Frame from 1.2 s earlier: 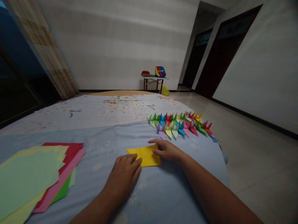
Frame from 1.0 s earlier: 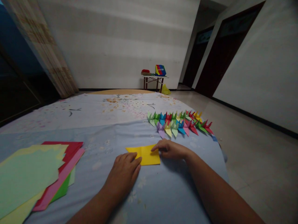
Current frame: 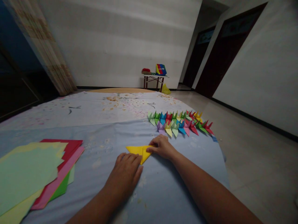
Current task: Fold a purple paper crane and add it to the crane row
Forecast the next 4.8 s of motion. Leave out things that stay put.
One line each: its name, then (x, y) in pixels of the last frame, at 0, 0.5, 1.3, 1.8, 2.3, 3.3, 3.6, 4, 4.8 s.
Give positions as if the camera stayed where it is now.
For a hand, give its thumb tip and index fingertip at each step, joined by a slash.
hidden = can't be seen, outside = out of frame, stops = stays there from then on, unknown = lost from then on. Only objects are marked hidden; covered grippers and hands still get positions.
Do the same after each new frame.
left hand: (142, 167)/(144, 159) (143, 170)/(145, 160) (143, 169)/(145, 160) (142, 166)/(144, 158) (139, 173)/(145, 163) (145, 166)/(147, 159) (144, 162)/(147, 157) (143, 161)/(147, 155) (142, 161)/(146, 153)
right hand: (146, 149)/(149, 148) (145, 150)/(148, 146) (148, 148)/(148, 147) (147, 147)/(147, 146) (147, 147)/(147, 146) (147, 148)/(148, 147) (151, 145)/(151, 141) (155, 142)/(154, 136) (157, 142)/(157, 132)

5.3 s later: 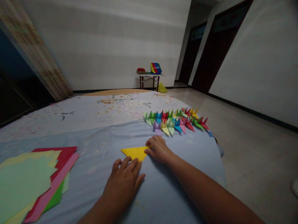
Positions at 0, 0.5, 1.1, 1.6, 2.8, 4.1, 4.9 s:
yellow origami paper: (137, 154) (138, 153) (138, 154) (137, 155) (131, 148) (140, 152) (141, 152)
left hand: (142, 174)/(143, 164) (141, 177)/(142, 166) (136, 168)/(140, 164) (136, 167)/(138, 164) (137, 148)/(131, 142) (141, 156)/(135, 141) (141, 157)/(138, 141)
right hand: (147, 151)/(147, 145) (146, 153)/(148, 145) (145, 151)/(145, 145) (143, 154)/(144, 147) (141, 156)/(140, 152) (143, 151)/(135, 145) (149, 154)/(138, 144)

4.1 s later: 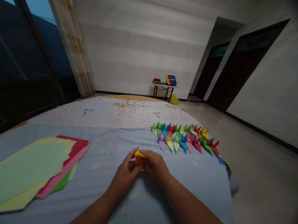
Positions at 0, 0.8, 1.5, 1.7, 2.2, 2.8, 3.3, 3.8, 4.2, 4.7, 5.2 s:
yellow origami paper: (141, 160) (142, 161) (143, 158) (143, 158) (145, 162) (144, 163) (144, 166) (138, 167) (138, 161) (137, 163) (137, 167)
left hand: (141, 165)/(139, 148) (141, 166)/(141, 149) (142, 166)/(142, 149) (141, 165)/(143, 150) (140, 163)/(144, 152) (139, 155)/(143, 152) (146, 155)/(147, 157) (141, 156)/(140, 153) (138, 153)/(137, 151) (138, 150)/(137, 153) (139, 152)/(137, 155)
right hand: (144, 160)/(138, 152) (149, 164)/(141, 151) (145, 160)/(142, 152) (143, 160)/(141, 152) (150, 157)/(145, 150) (147, 158)/(144, 153) (146, 160)/(142, 153) (144, 165)/(141, 157) (145, 166)/(141, 153) (145, 158)/(144, 159) (146, 159)/(143, 157)

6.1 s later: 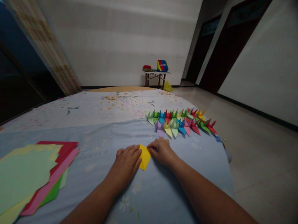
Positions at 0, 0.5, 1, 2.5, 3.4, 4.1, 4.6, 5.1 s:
left hand: (139, 159)/(142, 152) (139, 159)/(143, 151) (139, 160)/(143, 152) (138, 162)/(141, 152) (143, 177)/(141, 159) (149, 181)/(144, 161) (140, 163)/(144, 159) (139, 163)/(144, 158)
right hand: (150, 149)/(147, 150) (150, 149)/(147, 148) (145, 150)/(142, 146) (143, 152)/(139, 147) (142, 152)/(139, 148) (151, 156)/(146, 149) (154, 157)/(149, 154) (154, 156)/(149, 153)

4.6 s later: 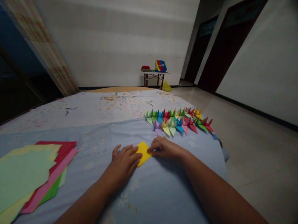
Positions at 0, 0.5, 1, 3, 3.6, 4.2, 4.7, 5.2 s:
left hand: (138, 161)/(143, 157) (137, 161)/(143, 157) (138, 162)/(143, 157) (142, 170)/(143, 173) (141, 178)/(145, 178) (141, 180)/(147, 177) (142, 173)/(146, 174) unknown
right hand: (153, 156)/(147, 152) (153, 154)/(148, 152) (151, 152)/(148, 151) (148, 151)/(147, 151) (148, 150)/(148, 149) (145, 150)/(146, 149) stops

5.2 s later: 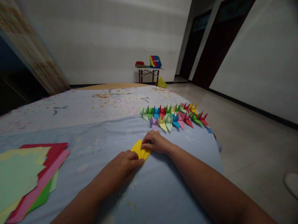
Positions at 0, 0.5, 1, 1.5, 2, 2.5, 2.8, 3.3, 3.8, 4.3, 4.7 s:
right hand: (142, 148)/(142, 146) (141, 148)/(142, 146) (141, 148)/(143, 146) (147, 141)/(147, 142) (144, 147)/(145, 145) (143, 148)/(144, 146) (143, 147)/(144, 145) (141, 149)/(145, 143) (140, 148)/(145, 143) (142, 146)/(145, 143) (143, 140)/(146, 141)

